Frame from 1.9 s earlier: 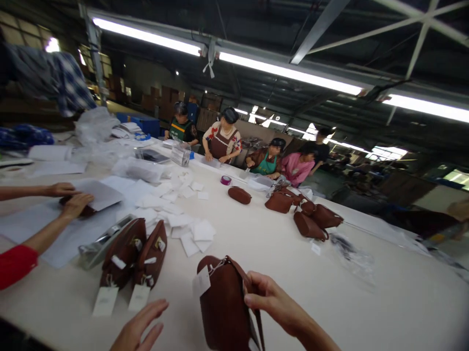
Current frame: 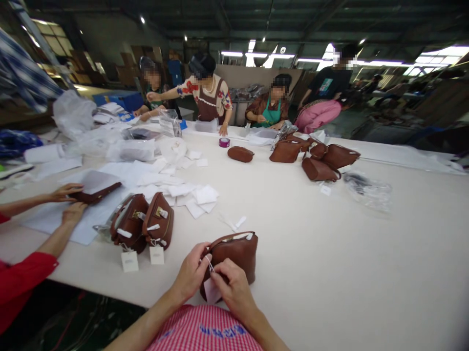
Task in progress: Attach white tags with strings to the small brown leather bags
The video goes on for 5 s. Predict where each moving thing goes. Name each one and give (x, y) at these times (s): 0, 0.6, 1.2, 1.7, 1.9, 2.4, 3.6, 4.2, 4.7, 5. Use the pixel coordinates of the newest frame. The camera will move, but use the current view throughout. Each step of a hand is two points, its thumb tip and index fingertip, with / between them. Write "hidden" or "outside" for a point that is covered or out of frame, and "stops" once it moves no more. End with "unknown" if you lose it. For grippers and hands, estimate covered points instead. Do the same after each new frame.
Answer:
small brown leather bag: (233, 259) (231, 263) (231, 264) (228, 256) (225, 259) (215, 260) (221, 255) (224, 251) (225, 255) (224, 258)
white paper tag with string: (212, 290) (216, 283) (216, 282) (219, 280) (212, 260) (215, 255) (213, 286) (221, 276) (215, 277) (212, 274)
left hand: (209, 256)/(213, 246) (212, 262)/(215, 264) (210, 257)/(210, 249) (208, 248)/(210, 240) (209, 245)/(214, 240) (207, 247)/(214, 248) (215, 273)/(210, 277) (206, 256)/(204, 267) stops
right hand: (214, 272)/(212, 278) (221, 258)/(223, 261) (213, 257)/(215, 267) (207, 260)/(209, 261) (210, 251)/(212, 260) (214, 233)/(219, 243) (213, 269)/(221, 285) (223, 263)/(222, 278) (211, 296)/(214, 279) (216, 284)/(211, 282)

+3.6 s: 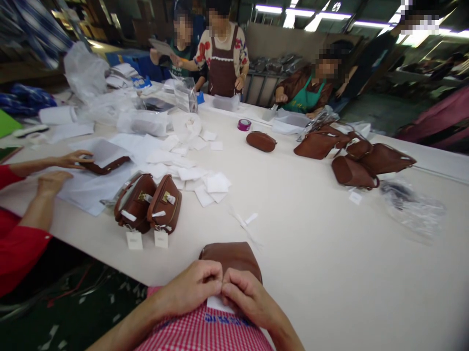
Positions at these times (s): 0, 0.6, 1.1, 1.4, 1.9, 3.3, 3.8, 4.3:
small brown leather bag: (231, 265) (235, 261) (234, 264) (233, 264) (231, 261) (206, 253) (212, 250) (217, 247)
white paper tag with string: (219, 303) (229, 291) (221, 288) (217, 279) (224, 294) hidden (264, 325) (238, 298)
left hand: (222, 287)/(216, 290) (214, 264)/(210, 273) (217, 266)/(215, 273) (214, 267)/(213, 271) (206, 285)/(212, 271) (198, 226)/(200, 227) unknown
right hand: (221, 284)/(227, 301) (234, 278)/(230, 293) (214, 310)/(220, 290) (220, 289)/(214, 284) (218, 283)/(219, 288) unknown

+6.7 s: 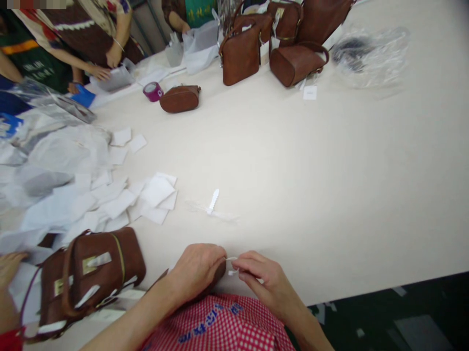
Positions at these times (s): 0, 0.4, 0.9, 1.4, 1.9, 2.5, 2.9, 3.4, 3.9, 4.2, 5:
small brown leather bag: (189, 281) (176, 285) (182, 285) (186, 274) (182, 274) (185, 271) (186, 271) (184, 272) (183, 271) (181, 272) (184, 270)
white paper tag with string: (245, 277) (240, 262) hidden hidden hidden hidden hidden hidden hidden hidden hidden
left hand: (220, 257)/(222, 269) (222, 262)/(225, 258) (220, 268)/(227, 272) (207, 292)/(211, 273) (211, 277)/(214, 271) (208, 269)/(216, 262) (208, 270)/(215, 260) (209, 272)/(211, 275) (209, 276)/(208, 280) (207, 279)/(208, 278) (204, 271)/(213, 271)
right hand: (240, 273)/(229, 269) (247, 256)/(241, 258) (225, 269)/(227, 277) (225, 270)/(222, 276) (224, 274)/(222, 280) (220, 274)/(219, 280) (216, 272)/(216, 279) (215, 274)/(218, 274) (213, 275)/(213, 269) (219, 272)/(219, 265) (220, 267)/(219, 272)

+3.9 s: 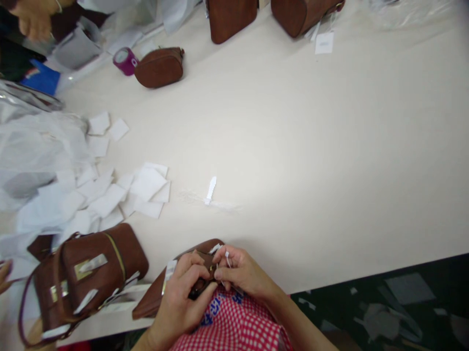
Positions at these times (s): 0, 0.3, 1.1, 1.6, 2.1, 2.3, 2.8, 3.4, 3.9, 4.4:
small brown leather bag: (180, 278) (179, 278) (181, 275) (181, 275) (179, 275) (176, 275) (170, 281) (162, 302) (151, 328) (153, 327)
left hand: (210, 279)/(209, 285) (209, 281)/(209, 281) (205, 273)/(214, 273) (205, 272)/(214, 275) (208, 273)/(215, 277) (206, 274)/(214, 275) (204, 276)/(213, 275) (211, 266)/(214, 277) (217, 302)/(222, 303) (213, 299)/(216, 299)
right hand: (214, 277)/(214, 267) (221, 272)/(220, 262) (222, 267)/(222, 271) (216, 267)/(216, 270) (212, 266)/(205, 262) (211, 264)/(205, 265) (207, 260)/(207, 266) (214, 256)/(212, 261) (216, 283)/(206, 252) (220, 285)/(221, 279)

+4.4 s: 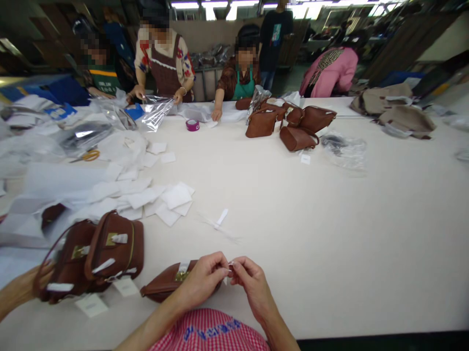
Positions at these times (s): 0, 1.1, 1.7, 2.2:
right hand: (235, 262)/(230, 269) (230, 265)/(229, 278) stops

